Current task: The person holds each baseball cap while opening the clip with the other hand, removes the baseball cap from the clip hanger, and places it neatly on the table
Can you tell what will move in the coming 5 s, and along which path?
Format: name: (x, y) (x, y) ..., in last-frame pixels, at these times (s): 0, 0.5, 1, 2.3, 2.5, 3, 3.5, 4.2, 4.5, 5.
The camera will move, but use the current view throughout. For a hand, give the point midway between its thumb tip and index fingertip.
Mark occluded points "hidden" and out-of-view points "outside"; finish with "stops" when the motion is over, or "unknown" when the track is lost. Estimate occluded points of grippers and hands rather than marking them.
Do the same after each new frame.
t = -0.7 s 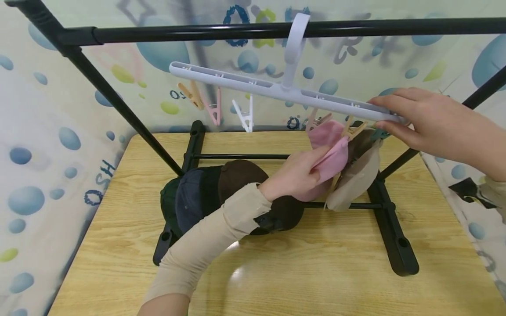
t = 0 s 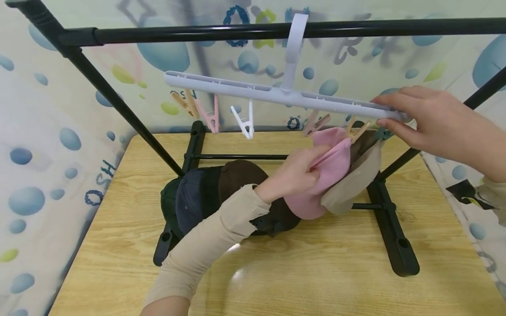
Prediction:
pink baseball cap: (323, 174) (313, 178) (311, 180) (312, 187) (308, 189) (296, 188) (286, 191) (277, 197) stops
pale lavender clip hanger: (285, 96) (280, 97) (278, 96) (284, 98) (290, 98) (296, 98) (301, 97) (309, 93) (312, 92) (305, 90)
left hand: (318, 166) (311, 166) (308, 170) (303, 178) (300, 176) (282, 170) (267, 176) (250, 188) (244, 195) (239, 191)
right hand: (374, 116) (372, 121) (361, 139) (360, 121) (364, 119) (385, 116) (396, 106) (395, 92) (392, 98) (377, 114)

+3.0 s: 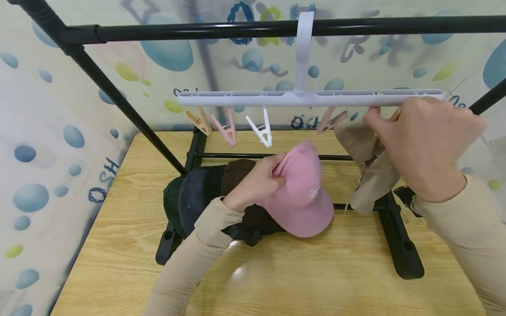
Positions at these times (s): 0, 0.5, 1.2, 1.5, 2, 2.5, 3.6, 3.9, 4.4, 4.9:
pink baseball cap: (300, 190) (290, 192) (280, 198) (280, 199) (284, 200) (263, 185) stops
beige baseball cap: (372, 167) (372, 167) (372, 167) (372, 167) (372, 167) (372, 167) (362, 179) (358, 182) (347, 187) (345, 187)
pale lavender clip hanger: (302, 97) (307, 96) (315, 93) (318, 92) (311, 89) (294, 88) (289, 89) (287, 88) stops
left hand: (286, 170) (271, 176) (253, 188) (247, 195) (243, 192) (281, 184) (360, 187) (358, 188) (355, 181) (352, 178)
right hand: (395, 117) (406, 106) (405, 92) (401, 98) (385, 115) (369, 128) (357, 132) (354, 136) (368, 147) (378, 155)

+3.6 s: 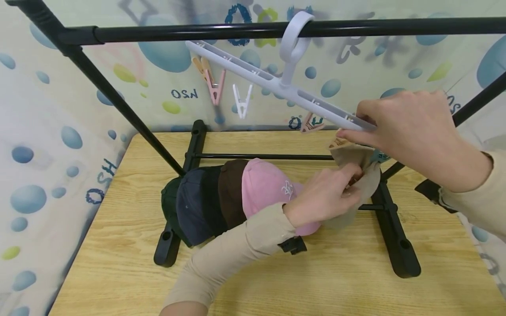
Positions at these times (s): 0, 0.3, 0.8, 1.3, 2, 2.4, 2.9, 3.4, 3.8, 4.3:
beige baseball cap: (356, 177) (352, 180) (342, 185) (340, 185) (335, 185) (332, 187) (321, 198) (308, 192) (304, 192) (300, 195)
pale lavender clip hanger: (285, 90) (284, 89) (282, 89) (280, 90) (278, 91) (271, 91) (277, 90) stops
left hand: (357, 186) (355, 187) (351, 180) (348, 177) (345, 176) (343, 172) (333, 175) (311, 171) (300, 173) (279, 181)
right hand: (353, 132) (349, 135) (363, 146) (373, 155) (370, 148) (366, 139) (375, 123) (376, 120) (379, 124) (377, 132)

